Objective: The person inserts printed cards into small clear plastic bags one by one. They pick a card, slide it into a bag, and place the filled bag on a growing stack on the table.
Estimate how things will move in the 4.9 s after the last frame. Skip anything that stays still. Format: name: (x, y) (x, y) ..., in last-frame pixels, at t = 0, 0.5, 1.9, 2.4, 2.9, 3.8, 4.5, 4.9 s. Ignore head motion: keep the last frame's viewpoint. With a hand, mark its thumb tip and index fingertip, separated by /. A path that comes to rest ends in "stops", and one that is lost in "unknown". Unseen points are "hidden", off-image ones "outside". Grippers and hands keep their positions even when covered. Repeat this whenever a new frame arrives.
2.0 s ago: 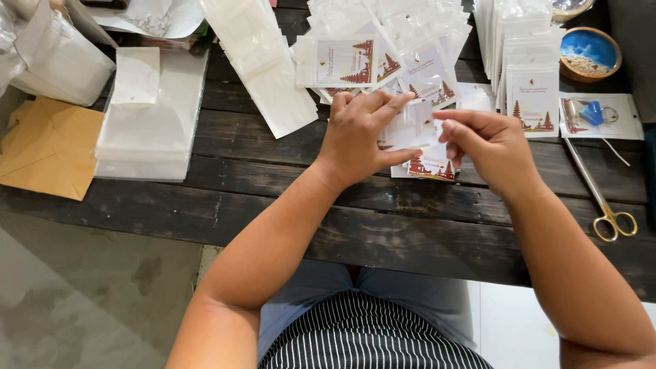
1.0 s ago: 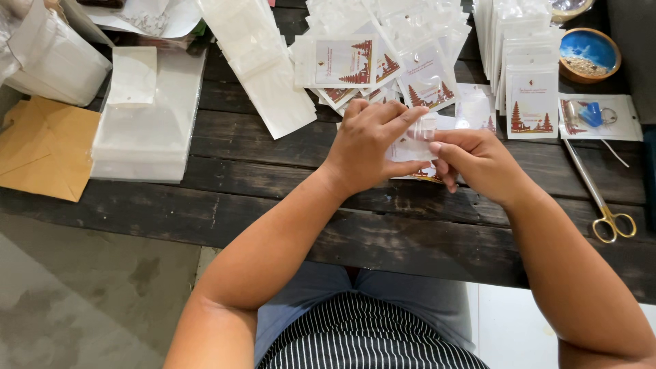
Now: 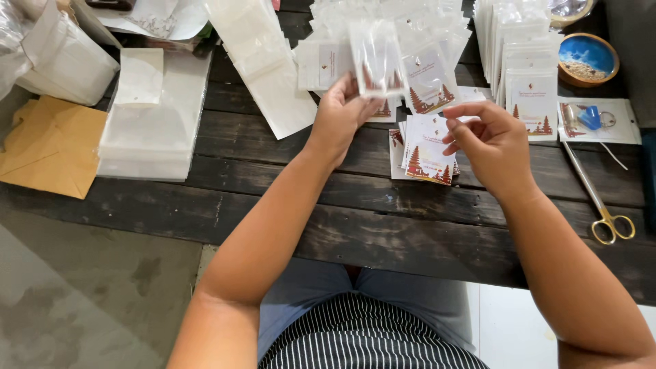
clear plastic zip bag: (376, 58) (375, 44) (382, 90) (364, 78) stops
printed card with red temple design: (378, 67) (375, 53) (379, 102) (361, 85) stops
clear plastic zip bag: hidden hidden hidden (262, 81) (266, 78) (383, 136) (422, 122) (405, 116)
clear bag with printed card inside: (326, 65) (326, 65) (340, 51) (327, 39) (327, 46) stops
left hand: (369, 99)/(363, 73) (345, 93)/(285, 60) (385, 145)/(381, 97) (338, 77)/(324, 41) (268, 91)/(221, 64) (422, 127)/(446, 116) (430, 138)/(416, 140) (420, 137)/(407, 148)
right hand: (451, 122)/(449, 113) (451, 124)/(446, 120) (453, 124)/(449, 118) (454, 123)/(447, 119) (453, 123)/(448, 119) (426, 139)/(430, 136) (427, 141)/(434, 143) (428, 140)/(437, 142)

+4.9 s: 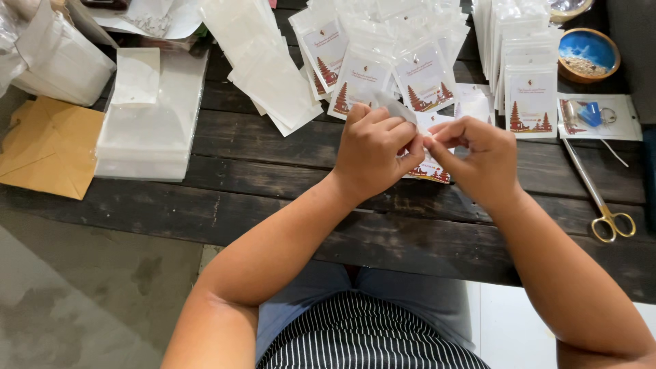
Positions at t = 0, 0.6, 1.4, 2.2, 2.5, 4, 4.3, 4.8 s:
clear plastic zip bag: (402, 115) (430, 121) (421, 142) (395, 116) (396, 116) (392, 113) stops
printed card with red temple design: (428, 164) (428, 164) (428, 164) (425, 154) (433, 145) (449, 105) (453, 96) (431, 115)
left hand: (417, 136)/(404, 148) (437, 158)/(434, 103) (423, 168)/(436, 109) (418, 133)/(396, 89) (421, 137)/(397, 91) (409, 137)/(401, 96) (414, 142)/(398, 88) (415, 146)/(397, 88)
right hand: (426, 139)/(434, 141) (453, 121)/(466, 119) (426, 157)/(425, 135) (430, 151)/(445, 120) (438, 140)/(457, 114) (442, 124)/(459, 93) (453, 124)/(483, 67) (440, 134)/(444, 99)

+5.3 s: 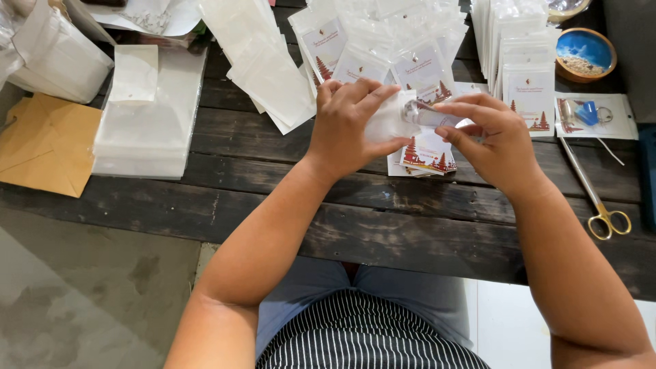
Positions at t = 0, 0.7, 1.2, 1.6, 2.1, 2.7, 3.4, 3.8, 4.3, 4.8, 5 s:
printed card with red temple design: (433, 115) (426, 121) (422, 108) (420, 107) (413, 112) (404, 120) (395, 125) (392, 125) (392, 122) stops
right hand: (440, 132)/(435, 108) (431, 130)/(429, 115) (441, 126)/(465, 76) (452, 119)/(453, 93) (444, 125)/(441, 98) (440, 131)/(434, 111) (432, 145)/(427, 119) (427, 145)/(421, 120) (423, 149)/(416, 115) stops

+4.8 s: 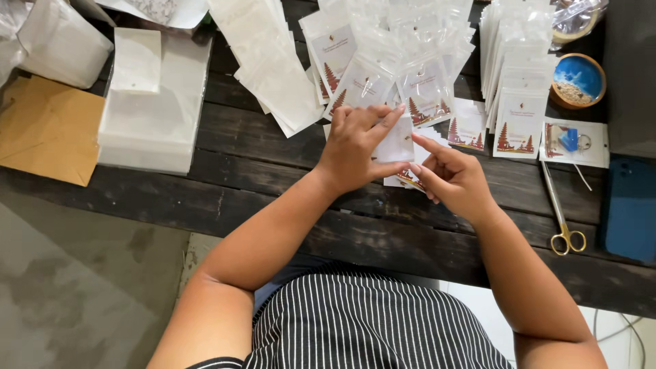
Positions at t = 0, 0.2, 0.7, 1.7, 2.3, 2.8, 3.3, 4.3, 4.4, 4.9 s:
clear plastic zip bag: (392, 138) (393, 138) (395, 141) (404, 155) (405, 163) (409, 172) (416, 164) (418, 155) (420, 141) (421, 143)
printed card with red temple design: (392, 138) (393, 138) (395, 141) (404, 155) (403, 164) (407, 173) (408, 164) (408, 154) (411, 138) (412, 140)
left hand: (408, 168)/(404, 108) (409, 167)/(404, 107) (408, 171)/(405, 110) (421, 185)/(421, 131) (417, 192)/(424, 143) (420, 194)/(432, 159) (413, 190)/(427, 142) (426, 189)/(415, 131) (389, 133)/(377, 92) (380, 130)/(379, 162)
right hand: (416, 170)/(416, 138) (415, 171)/(417, 135) (421, 170)/(418, 139) (426, 161)/(428, 159) (424, 168)/(424, 146) (421, 172)/(418, 154) (422, 167)/(427, 158) (420, 162)/(435, 157) (429, 147)/(442, 147) (430, 151)/(439, 150)

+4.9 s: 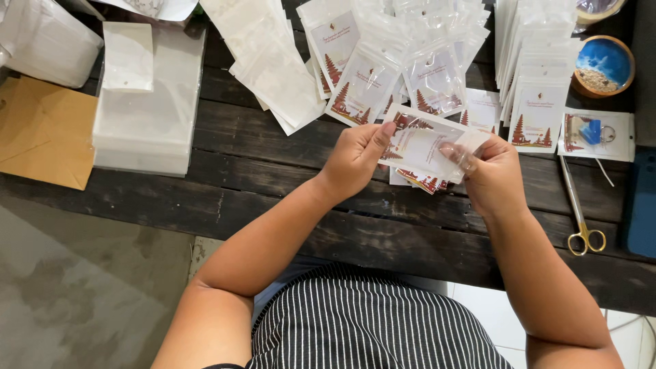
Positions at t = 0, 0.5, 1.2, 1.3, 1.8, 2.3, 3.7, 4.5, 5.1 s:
clear plastic zip bag: (430, 144) (436, 152) (367, 72) (365, 72) (366, 72) (371, 85) stops
printed card with red temple design: (420, 140) (425, 149) (358, 77) (357, 78) (358, 77) (367, 94) stops
clear plastic zip bag: (273, 79) (273, 79) (273, 79) (273, 79) (273, 79) (273, 79) (403, 141) (427, 111) (413, 127)
left hand: (385, 125)/(385, 159) (389, 133)/(387, 167) (346, 90)/(354, 109) (346, 91)/(360, 112) (351, 88)/(364, 105) (259, 85)/(214, 61) (377, 121)/(397, 110) (440, 174)/(417, 153) (422, 160)/(406, 169)
right hand: (439, 147)/(449, 146) (438, 154)/(452, 149) (490, 121)/(480, 119) (485, 123)/(475, 123) (485, 125)/(475, 123) (483, 123)/(476, 124) (436, 156)/(434, 144) (430, 155)/(437, 157) (425, 162)/(433, 168)

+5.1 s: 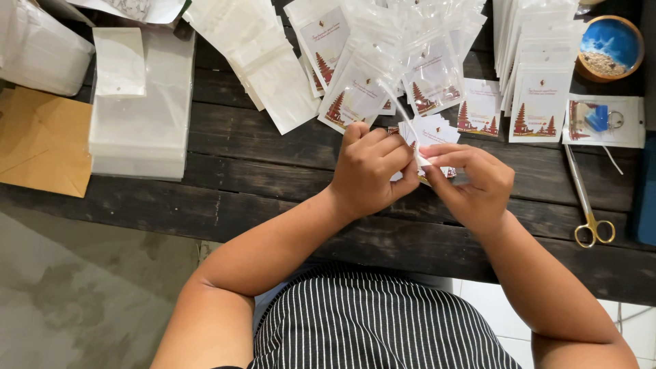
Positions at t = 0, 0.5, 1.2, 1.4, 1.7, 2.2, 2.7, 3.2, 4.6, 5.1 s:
clear plastic zip bag: (405, 125) (430, 150) (399, 165) (397, 166) (400, 171) (391, 143) (390, 140) (387, 152) (387, 138) (382, 143)
printed card with red temple design: (432, 141) (432, 141) (432, 141) (432, 141) (432, 141) (432, 141) (435, 145) (431, 126) (452, 124) (427, 137)
left hand: (417, 159)/(400, 168) (441, 185)/(430, 128) (412, 204)/(414, 132) (408, 204)/(414, 133) (410, 203)/(418, 138) (407, 175)/(403, 110) (407, 172)/(401, 105) (404, 183)/(408, 126) (407, 167)/(399, 104) (401, 169)/(400, 109)
right hand: (420, 160)/(429, 166) (446, 158)/(465, 159) (416, 187)/(414, 173) (405, 190)/(403, 179) (400, 189)/(402, 184) (427, 159)/(449, 129) (445, 142)/(460, 131) (442, 149)/(455, 127) (450, 142)/(497, 101) (434, 154)/(436, 126)

